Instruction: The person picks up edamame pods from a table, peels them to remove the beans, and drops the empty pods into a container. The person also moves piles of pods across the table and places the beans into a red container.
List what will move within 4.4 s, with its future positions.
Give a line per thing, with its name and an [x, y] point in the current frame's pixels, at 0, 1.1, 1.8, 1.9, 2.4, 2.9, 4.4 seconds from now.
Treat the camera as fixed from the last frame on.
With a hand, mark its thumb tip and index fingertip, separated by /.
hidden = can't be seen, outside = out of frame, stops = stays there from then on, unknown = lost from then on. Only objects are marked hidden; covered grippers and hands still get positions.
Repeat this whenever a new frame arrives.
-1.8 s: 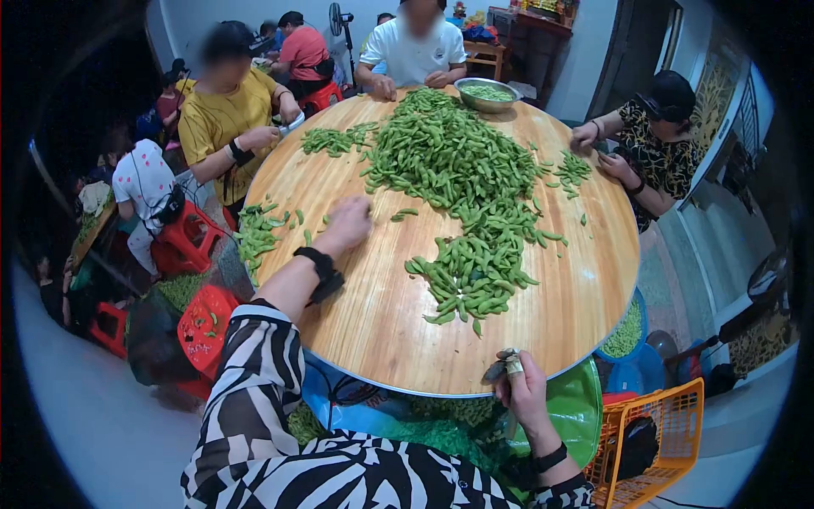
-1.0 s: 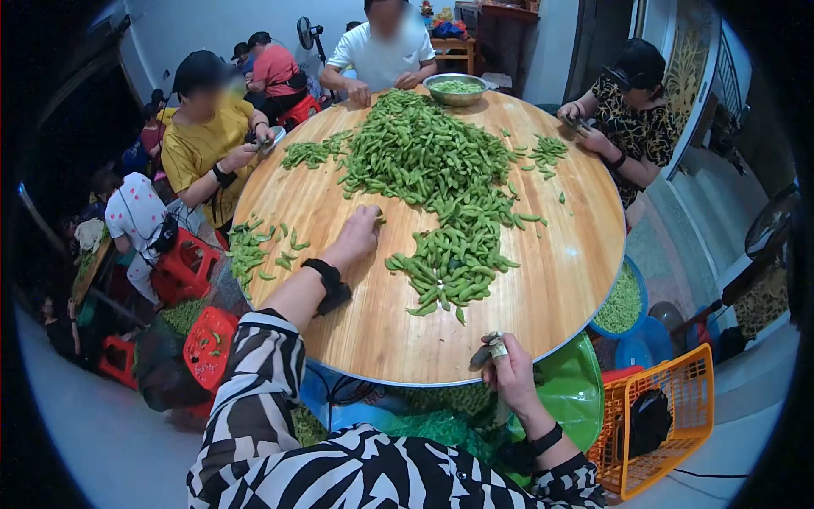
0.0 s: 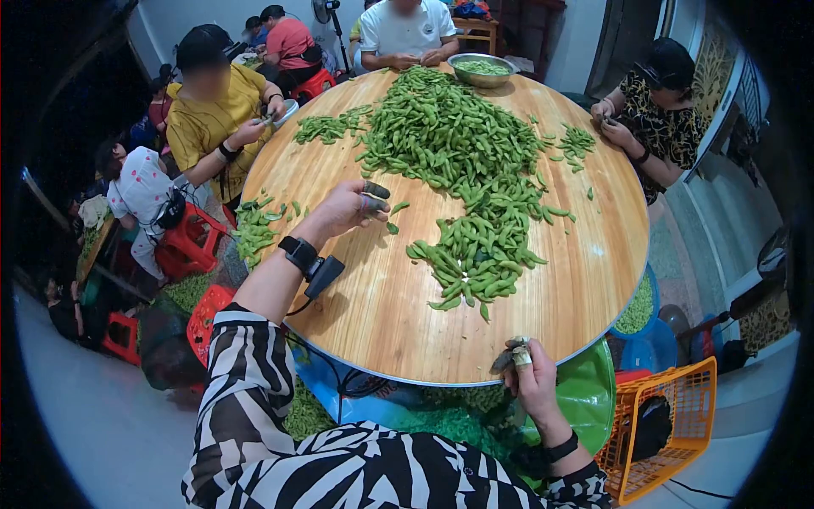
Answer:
small knife with pale handle: [519, 392] [519, 396] [506, 421] [505, 421] [510, 420] [515, 429] [533, 397]
green edamame pod: [399, 207] [426, 231] [498, 358] [499, 358] [500, 360] [499, 373] [493, 382]
left hand: [382, 202]/[386, 198] [419, 238]/[422, 233] [485, 366]/[496, 355] [485, 364]/[496, 354] [484, 363]/[497, 352] [486, 375]/[495, 368] [468, 386]/[479, 380]
right hand: [518, 352]/[508, 349] [520, 358]/[509, 334] [518, 378]/[502, 351] [518, 377]/[502, 350] [517, 380]/[505, 356] [519, 385]/[496, 368] [514, 387]/[517, 374]

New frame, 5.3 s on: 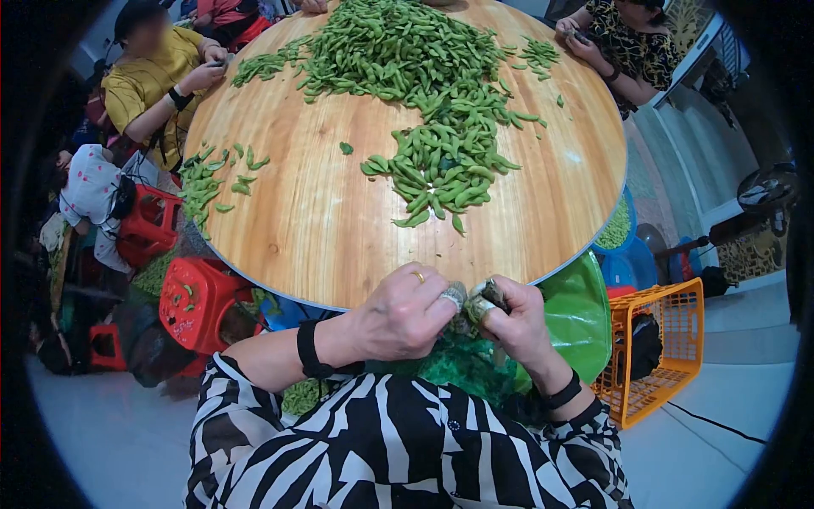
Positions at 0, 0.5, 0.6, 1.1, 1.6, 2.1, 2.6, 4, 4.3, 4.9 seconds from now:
small knife with pale handle: [500, 333] [497, 340] [506, 336] [498, 347] [499, 329] [501, 336] [509, 351] [512, 314] [502, 318] [499, 329]
green edamame pod: [466, 309] [432, 262] [336, 206] [224, 212] stops
green edamame pod: hidden hidden hidden [422, 214] [478, 250] [486, 260] [483, 279] [481, 298] [475, 302] [362, 256]
left hand: [432, 324]/[456, 296] [395, 285]/[414, 258] [325, 224]/[330, 208] [419, 211]/[413, 204] [467, 258]/[473, 246] [475, 266]/[482, 251] [471, 289]/[477, 270] [469, 304]/[476, 276] [468, 309]/[472, 291] [348, 258]/[359, 243]
right hand: [478, 311]/[484, 314] [477, 292]/[465, 293] [504, 280]/[486, 278] [508, 295]/[484, 277] [505, 274]/[486, 244] [505, 284]/[484, 255] [508, 291]/[480, 267] [489, 316]/[492, 299] [486, 324]/[488, 304] [490, 336]/[488, 318]

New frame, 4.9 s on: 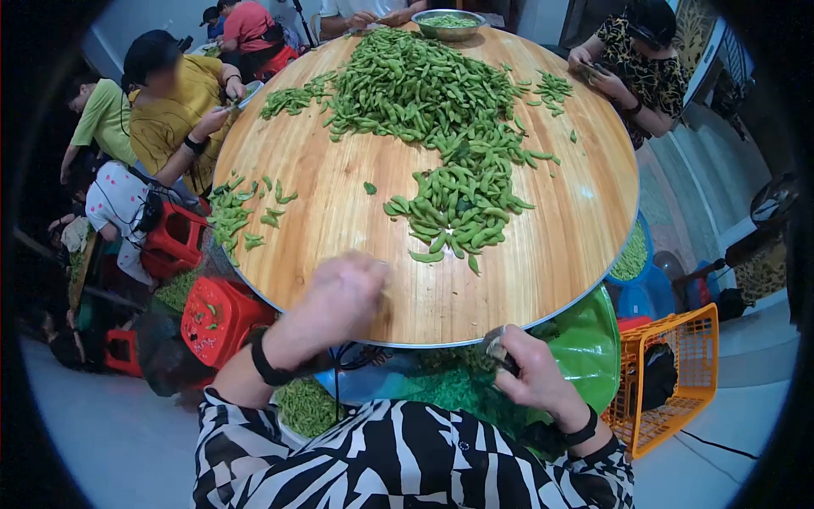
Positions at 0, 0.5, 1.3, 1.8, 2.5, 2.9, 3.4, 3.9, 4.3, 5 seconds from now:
small knife with pale handle: [507, 363] [513, 343] [513, 370] [513, 380] [514, 385] [520, 377] [523, 343] [522, 346] [511, 349] [520, 374]
green edamame pod: [383, 293] [314, 229] stops
green edamame pod: hidden [422, 235] [496, 298] [499, 312] [500, 305] [499, 298] [497, 323] [491, 320] [485, 341] [343, 212]
left hand: [370, 294]/[380, 280] [417, 230]/[420, 220] [486, 314]/[494, 305] [480, 318]/[488, 309] [474, 312]/[477, 307] [487, 303]/[490, 308] [480, 324]/[487, 314] [473, 328]/[476, 312] [461, 346]/[472, 327] [440, 238]/[433, 226]
right hand: [500, 369]/[498, 352] [504, 350]/[497, 329] [520, 320]/[496, 294] [517, 325]/[491, 304] [516, 317]/[494, 298] [521, 321]/[503, 300] [500, 336]/[508, 313] [505, 347]/[509, 330] [492, 352]/[497, 342] [516, 339]/[497, 324]

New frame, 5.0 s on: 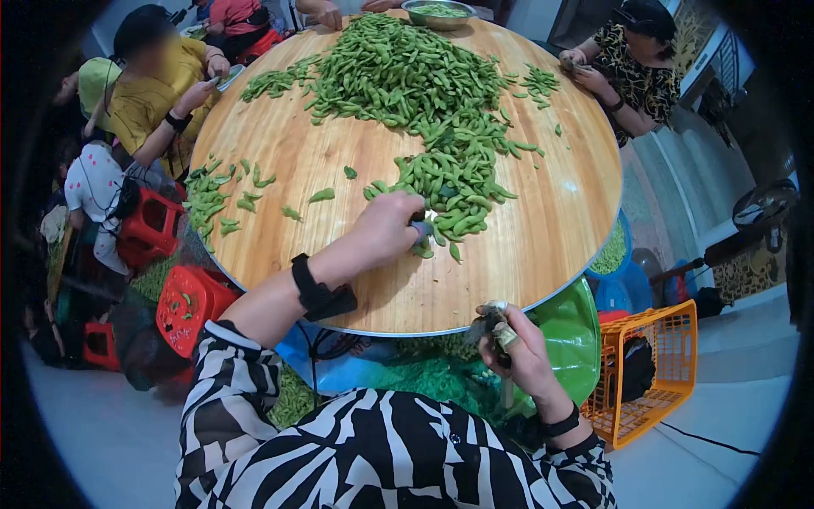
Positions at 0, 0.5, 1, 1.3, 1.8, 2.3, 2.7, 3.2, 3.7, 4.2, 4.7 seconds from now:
small knife with pale handle: [505, 364] [501, 360] [504, 367] [505, 372] [502, 376] [504, 378] [506, 370] [514, 318] [516, 331] [502, 355] [524, 349]
green edamame pod: hidden [488, 282] [493, 289] [492, 297] [491, 293] [490, 290] [487, 290] [488, 301] [483, 331] [478, 343] [486, 350]
left hand: [422, 224]/[415, 212] [469, 292]/[474, 275] [471, 303]/[480, 283] [469, 308]/[476, 291] [468, 309]/[477, 294] [476, 310]/[482, 291] [467, 286]/[477, 296] [462, 324]/[476, 306] [457, 343]/[469, 332] [464, 346]/[469, 338] [473, 362]/[484, 341]
right hand: [501, 328]/[480, 313] [507, 307]/[483, 281] [511, 309]/[490, 282] [510, 313]/[486, 290] [508, 312]/[485, 289] [512, 307]/[484, 285] [510, 305]/[488, 285] [491, 315]/[505, 289] [500, 334]/[502, 322] [490, 360]/[494, 342] [513, 356]/[519, 345]

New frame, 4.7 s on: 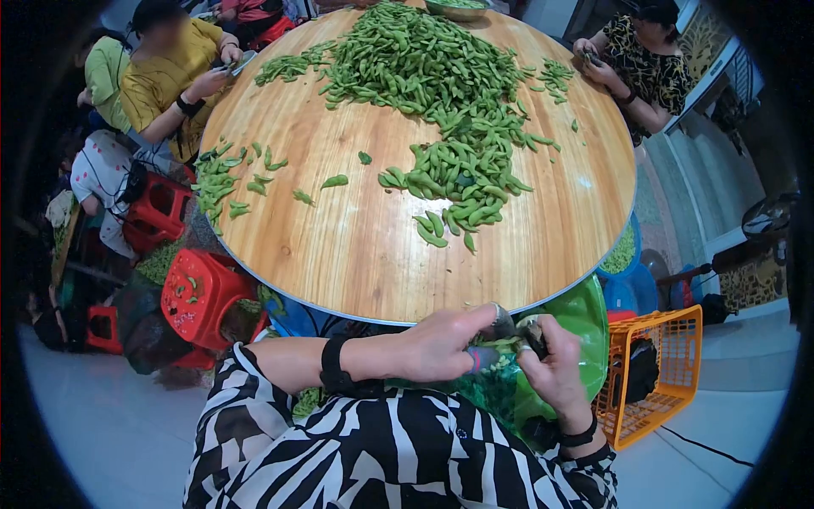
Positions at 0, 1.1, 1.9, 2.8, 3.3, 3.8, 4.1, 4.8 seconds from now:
small knife with pale handle: [537, 344] [519, 357] [512, 359] [513, 370] [525, 320] [518, 329] [512, 342] [514, 356]
green edamame pod: [501, 342] [283, 229] stops
green edamame pod: hidden [444, 226] [503, 285] [502, 294] [507, 307] [496, 327] [421, 272] [399, 254]
left hand: [485, 354]/[497, 333] [435, 236]/[438, 224] [488, 297]/[492, 281] [490, 307]/[494, 290] [492, 307]/[488, 310] [489, 316]/[487, 321] [403, 283]/[407, 272] [435, 231]/[434, 228]
right hand: [525, 350]/[532, 339] [520, 322]/[502, 293] [518, 306]/[498, 277] [515, 313]/[494, 286] [500, 319]/[508, 297] [501, 334]/[507, 316] [499, 344]/[506, 331] [506, 321]/[492, 292]

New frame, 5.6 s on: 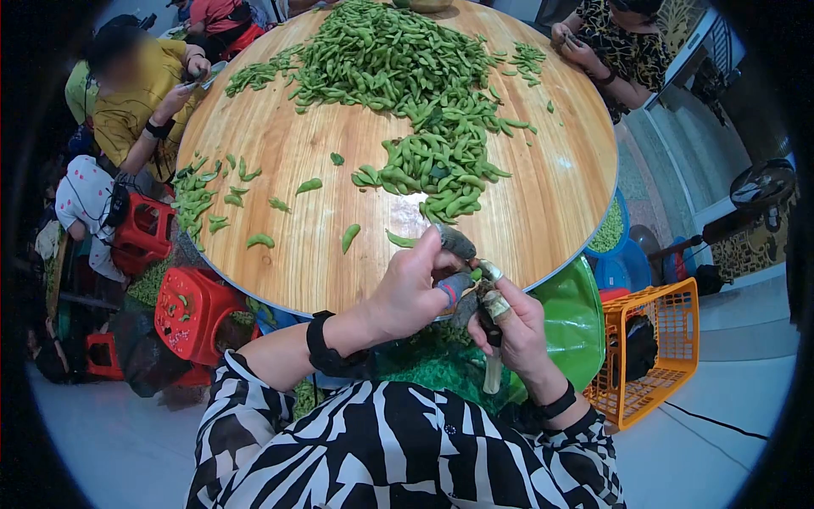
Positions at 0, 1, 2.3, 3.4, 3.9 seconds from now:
small knife with pale handle: [493, 346] [490, 340] [499, 326] [493, 342] [500, 352]
green edamame pod: hidden hidden [374, 178] [479, 267] [481, 279]
left hand: [464, 281]/[463, 250] [463, 278]/[462, 253] [363, 175]/[371, 166] [466, 278]/[471, 255] [464, 286]/[467, 264]
right hand: [495, 296]/[475, 263] [485, 307]/[472, 272] [485, 325]/[477, 303] [501, 285]/[474, 264] [501, 290]/[476, 270]

